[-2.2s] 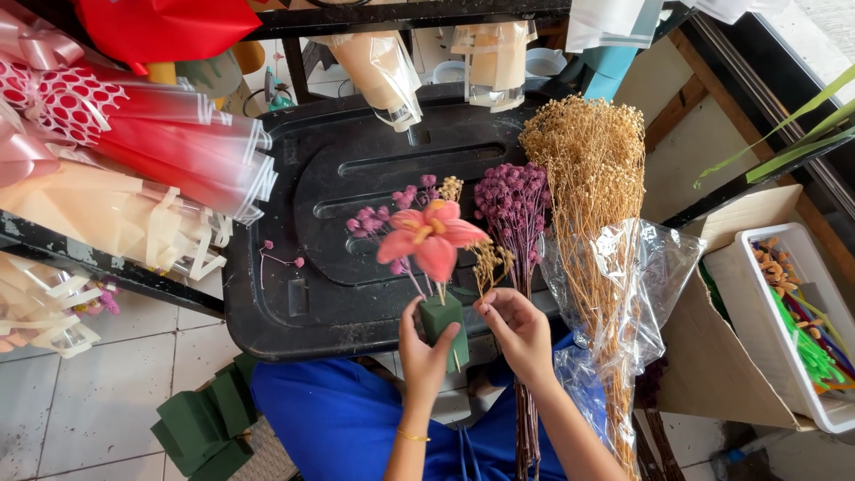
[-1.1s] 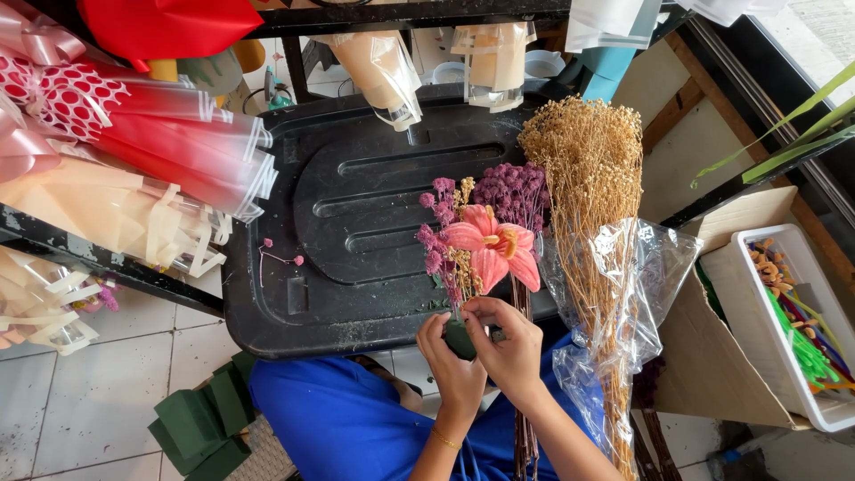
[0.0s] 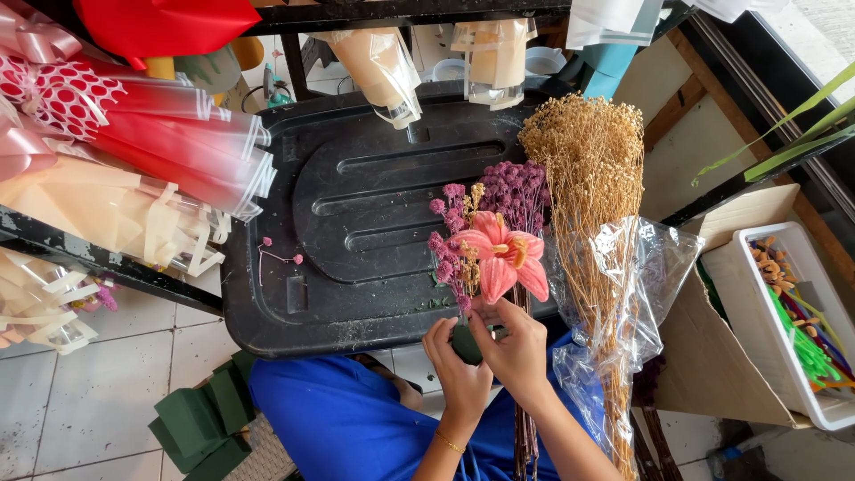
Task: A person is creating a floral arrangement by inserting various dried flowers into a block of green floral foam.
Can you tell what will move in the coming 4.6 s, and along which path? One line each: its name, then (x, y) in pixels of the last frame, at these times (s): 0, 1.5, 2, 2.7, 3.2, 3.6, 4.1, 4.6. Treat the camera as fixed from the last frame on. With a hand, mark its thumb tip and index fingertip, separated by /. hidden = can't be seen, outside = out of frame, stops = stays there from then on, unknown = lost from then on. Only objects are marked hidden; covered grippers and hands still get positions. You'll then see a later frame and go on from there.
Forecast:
green floral foam block with pink flower: (466, 338) (475, 347) (472, 345) (426, 314) (436, 327) (457, 337) (459, 335) (471, 334)
small golden dried flower sprig: (469, 274) (459, 299) (461, 291) (389, 249) (422, 258) (457, 284) (453, 280) (452, 296)
left hand: (478, 343)/(454, 320) (491, 340)/(470, 316) (490, 340)/(466, 310) (428, 302)/(407, 281) (463, 332)/(440, 292) (477, 331)/(457, 305) (483, 332)/(459, 297) (478, 335)/(463, 295)
right hand: (472, 313)/(474, 308) (468, 331)/(479, 326) (475, 327)/(480, 332) (544, 316)/(543, 298) (503, 326)/(502, 315) (467, 319)/(471, 320) (468, 320)/(470, 313) (456, 322)/(463, 301)

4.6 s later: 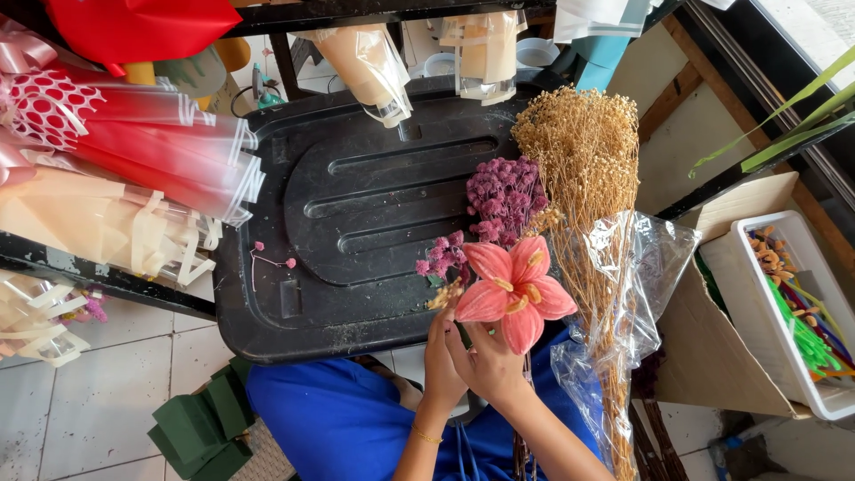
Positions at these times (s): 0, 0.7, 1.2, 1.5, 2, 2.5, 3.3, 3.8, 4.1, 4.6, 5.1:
green floral foam block with pink flower: (466, 334) (451, 324) (442, 320) (450, 328) (458, 308) (458, 314) (457, 309) (446, 330) (413, 335) (394, 322) (395, 321)
small golden dried flower sprig: (445, 297) (413, 251) (403, 248) (422, 260) (437, 259) (420, 271) (442, 266) (425, 286) (472, 256) (448, 252) (448, 252)
left hand: (474, 335)/(457, 294) (460, 321)/(437, 290) (447, 314)/(425, 283) (472, 331)/(439, 302) (466, 332)/(452, 308) (461, 333)/(443, 308) (458, 337)/(446, 304) (458, 338)/(429, 301) (415, 327)/(385, 301) (383, 307)/(369, 289) (377, 317)/(355, 297)
right hand: (450, 324)/(456, 302) (511, 326)/(509, 306) (536, 316)/(530, 301) (451, 316)/(453, 300) (444, 311)/(443, 309) (449, 330)/(437, 335) (447, 321)/(432, 317) (451, 352)/(431, 332) (487, 311)/(477, 292) (576, 217)/(573, 199) (557, 232)/(558, 220)

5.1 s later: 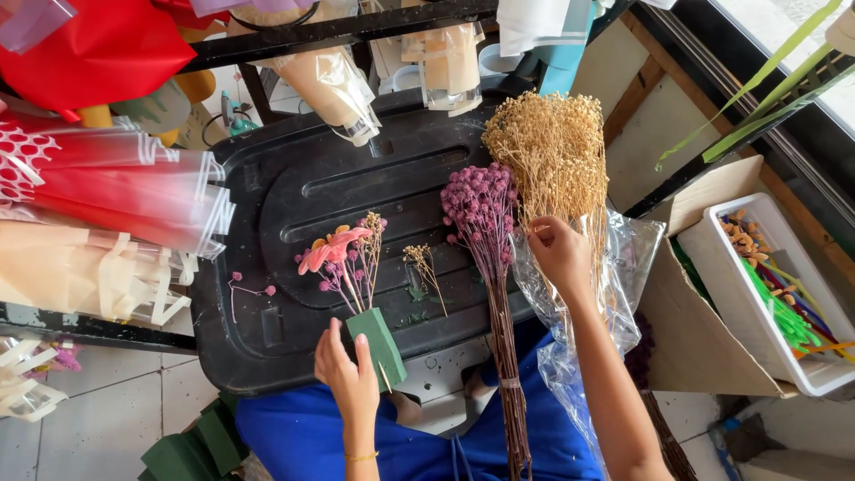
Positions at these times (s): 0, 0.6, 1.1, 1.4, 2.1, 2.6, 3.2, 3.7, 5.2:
branched golden dried flower sprig: hidden hidden (510, 185) (501, 184) (479, 226) (446, 221) (457, 217) (479, 222) hidden
left hand: (360, 339)/(336, 321) (502, 243)/(508, 235) (545, 217)/(555, 196) (547, 228)/(556, 208) (538, 240)/(538, 215) (488, 224)/(486, 205) (502, 222)/(496, 214) (512, 228)/(511, 219) (545, 241)/(537, 220)
right hand: (532, 236)/(532, 225) (557, 253)/(555, 249) (562, 230)/(557, 227) (556, 211)/(560, 196) (552, 219)/(552, 199) (547, 204)/(548, 193) (507, 217)/(499, 212) (517, 211)/(517, 211) (596, 223)/(646, 186)

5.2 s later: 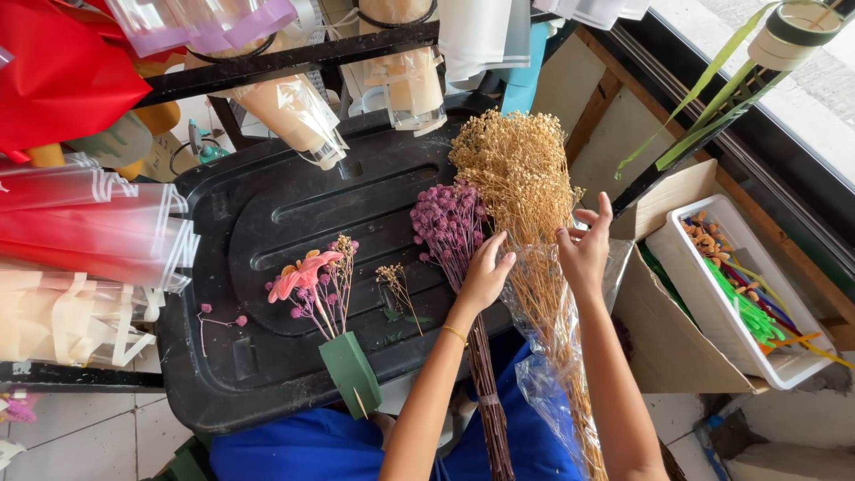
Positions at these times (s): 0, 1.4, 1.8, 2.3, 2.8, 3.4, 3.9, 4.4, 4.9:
branched golden dried flower sprig: hidden (636, 145) (502, 230) (464, 263) (548, 413) (657, 332) (626, 282) (530, 290) (523, 306)
left hand: (515, 253)/(508, 232) (505, 254)/(506, 237) (522, 308)/(502, 272) (475, 312)/(473, 312) (481, 299)/(482, 302) (476, 270)/(476, 268) (523, 321)/(521, 315) (490, 360)/(489, 360) (462, 364)/(470, 362)
right hand: (563, 232)/(607, 194) (607, 213)/(596, 200) (505, 279)/(501, 265) (483, 307)/(482, 303) (516, 338)/(505, 330) (557, 314)/(550, 312) (540, 305)/(535, 302) (502, 337)/(499, 333) (486, 344)/(479, 340)

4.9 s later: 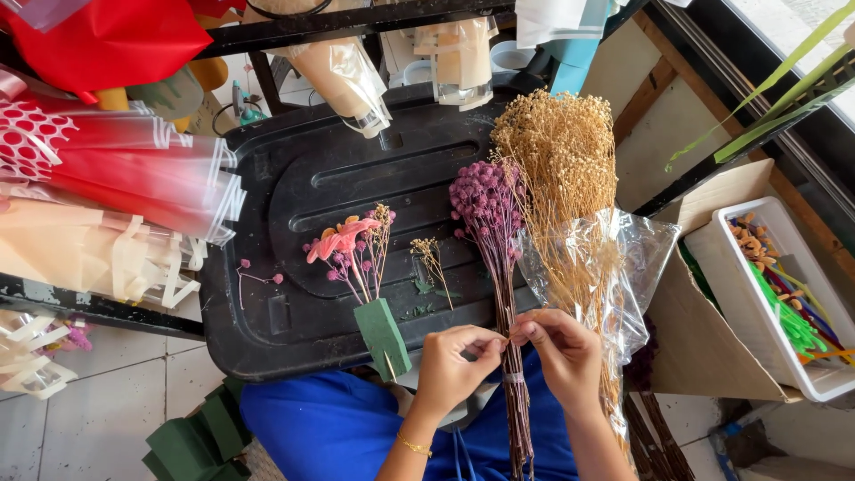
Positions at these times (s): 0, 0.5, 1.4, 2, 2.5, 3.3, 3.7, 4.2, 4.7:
green floral foam block with pink flower: (381, 334) (381, 334) (374, 336) (393, 342) (436, 353) (447, 353) (456, 350) (452, 356) (449, 358)
branched golden dried flower sprig: (568, 291) (650, 291) (483, 255) (459, 255) (432, 288) (445, 257) (478, 230) (458, 261) (455, 275)
left hand: (498, 344)/(506, 342) (500, 355)/(509, 355) (365, 316)/(334, 309) (400, 326)/(374, 319) (462, 349)/(422, 343) (469, 354)/(433, 347) stops
right hand: (526, 326)/(518, 321) (537, 326)/(530, 323) (481, 323)/(475, 310) (458, 335)/(455, 328) (447, 339)/(441, 337) (456, 321)/(452, 309) (473, 310)/(470, 310) (460, 329)/(457, 322) (453, 336)/(452, 330)

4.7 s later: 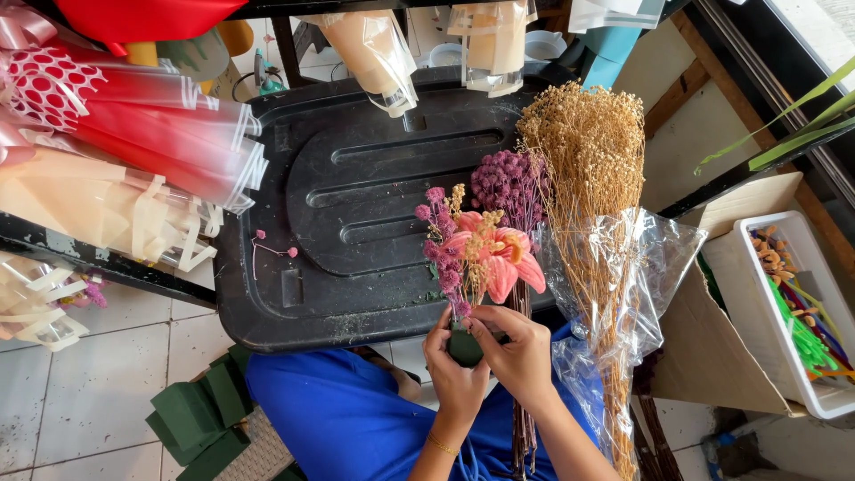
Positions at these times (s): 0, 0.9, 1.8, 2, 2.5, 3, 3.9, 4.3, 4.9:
green floral foam block with pink flower: (465, 343) (468, 350) (483, 357) (496, 368) (497, 370) (498, 375) (495, 380) stops
branched golden dried flower sprig: (478, 261) (473, 295) (472, 307) (493, 318) (490, 309) (486, 310) (506, 320) (503, 322) (497, 316)
left hand: (487, 342)/(451, 335) (490, 348)/(453, 337) (505, 361)/(463, 337) (522, 378)/(485, 343) (519, 385)/(483, 346) (521, 390)/(487, 350) (519, 399)/(487, 361) (512, 398)/(481, 359) (508, 393)/(498, 352)
right hand: (472, 321)/(471, 315) (478, 336)/(482, 344) (540, 384)/(544, 364) (522, 313)/(503, 278) (498, 291)/(506, 278) (488, 286)/(501, 274) (514, 276)/(519, 279) (522, 287)/(526, 288) (518, 296)/(522, 284)

